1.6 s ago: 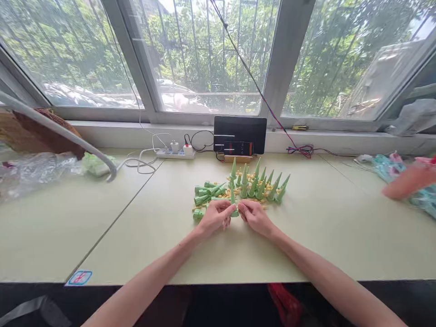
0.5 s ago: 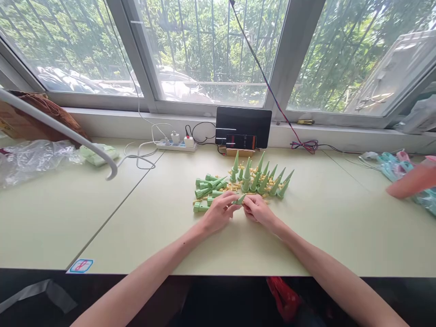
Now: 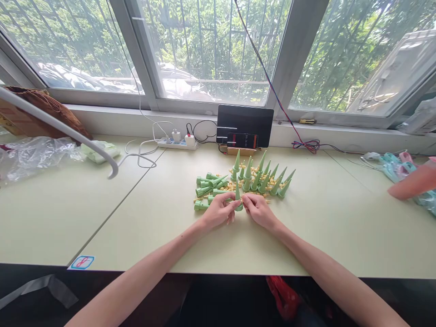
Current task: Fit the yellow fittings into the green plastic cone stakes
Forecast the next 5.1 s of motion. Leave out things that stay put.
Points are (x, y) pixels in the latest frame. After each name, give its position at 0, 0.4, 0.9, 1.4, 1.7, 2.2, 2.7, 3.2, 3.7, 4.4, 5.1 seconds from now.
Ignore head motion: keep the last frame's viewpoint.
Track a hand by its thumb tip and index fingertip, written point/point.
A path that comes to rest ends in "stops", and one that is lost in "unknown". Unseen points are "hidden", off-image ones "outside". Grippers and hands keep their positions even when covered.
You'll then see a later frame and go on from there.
green plastic cone stake: (238, 199) (236, 197) (240, 199) (238, 197) (237, 196) (237, 197) (237, 198) (237, 198) (237, 193) (238, 205) (237, 209)
small yellow fitting: (242, 202) (241, 201) (241, 201) (242, 201) (240, 200) (240, 201) hidden hidden hidden (243, 211) (243, 212)
left hand: (243, 202)/(238, 207) (241, 200)/(239, 206) (243, 204)/(242, 209) (243, 201)/(238, 208) (242, 199)/(240, 207) (241, 200)/(239, 208) (242, 201)/(238, 208) (241, 200)/(240, 207) (242, 197)/(237, 201) (242, 204)/(239, 196) (237, 200)/(240, 201)
right hand: (243, 197)/(250, 209) (243, 198)/(251, 209) (242, 196)/(251, 209) (243, 197)/(248, 210) (242, 198)/(248, 210) (242, 199)/(250, 210) (242, 198)/(248, 210) (243, 200)/(250, 210) (242, 196)/(246, 206) (254, 190)/(254, 198) (257, 195)/(252, 196)

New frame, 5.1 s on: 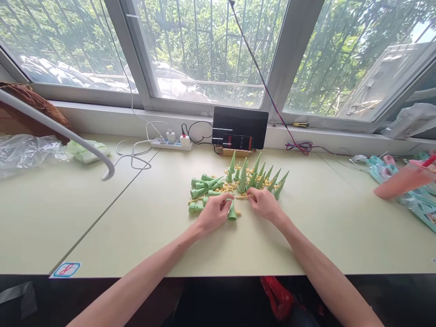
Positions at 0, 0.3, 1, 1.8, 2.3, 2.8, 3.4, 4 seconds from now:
green plastic cone stake: (232, 211) (232, 211) (232, 211) (232, 211) (232, 210) (233, 207) (231, 202) (227, 196)
left hand: (232, 202)/(235, 203) (230, 201)/(235, 202) (230, 200)/(234, 201) (236, 204)/(237, 204) (237, 206)/(239, 206) (238, 209)/(238, 215) (240, 209)/(238, 200) (235, 202)/(234, 191)
right hand: (252, 197)/(247, 197) (249, 198)/(245, 198) (249, 197)/(246, 197) (247, 197)/(248, 200) (240, 201)/(241, 204) (240, 199)/(241, 202) (242, 196)/(240, 199) (243, 194)/(241, 197)

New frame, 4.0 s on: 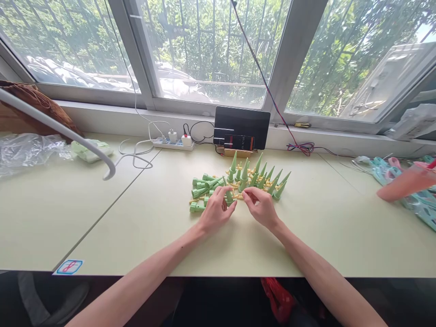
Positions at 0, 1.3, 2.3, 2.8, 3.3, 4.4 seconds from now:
right hand: (244, 194)/(242, 197) (242, 196)/(241, 198) (242, 198)/(240, 199) (241, 197)/(239, 199) (240, 197)/(243, 207) (240, 197)/(239, 196)

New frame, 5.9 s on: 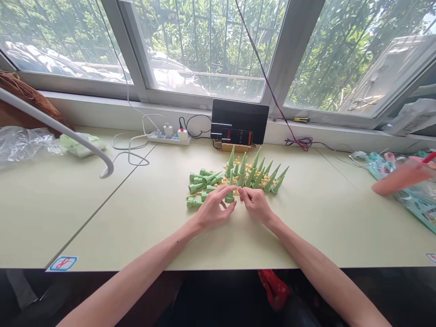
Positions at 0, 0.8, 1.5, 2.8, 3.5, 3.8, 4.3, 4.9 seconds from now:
right hand: (240, 190)/(244, 203) (240, 189)/(245, 202) (237, 193)/(235, 194) (236, 193)/(236, 197) (235, 195)/(237, 194) (237, 193)/(240, 201) (236, 194)/(238, 200) (237, 194)/(238, 198)

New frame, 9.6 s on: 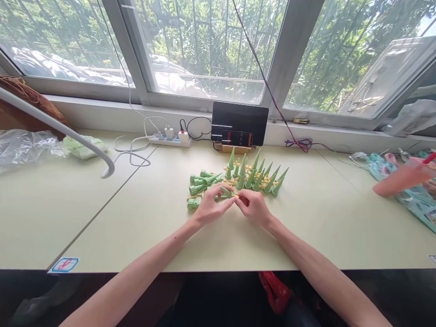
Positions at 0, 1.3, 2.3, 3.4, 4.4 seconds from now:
green plastic cone stake: (226, 193) (223, 194) (223, 196) (228, 193) (241, 196)
right hand: (235, 198)/(239, 204) (234, 199)/(234, 201) (234, 201)/(237, 206) (239, 193)/(235, 191) (247, 186)/(247, 192)

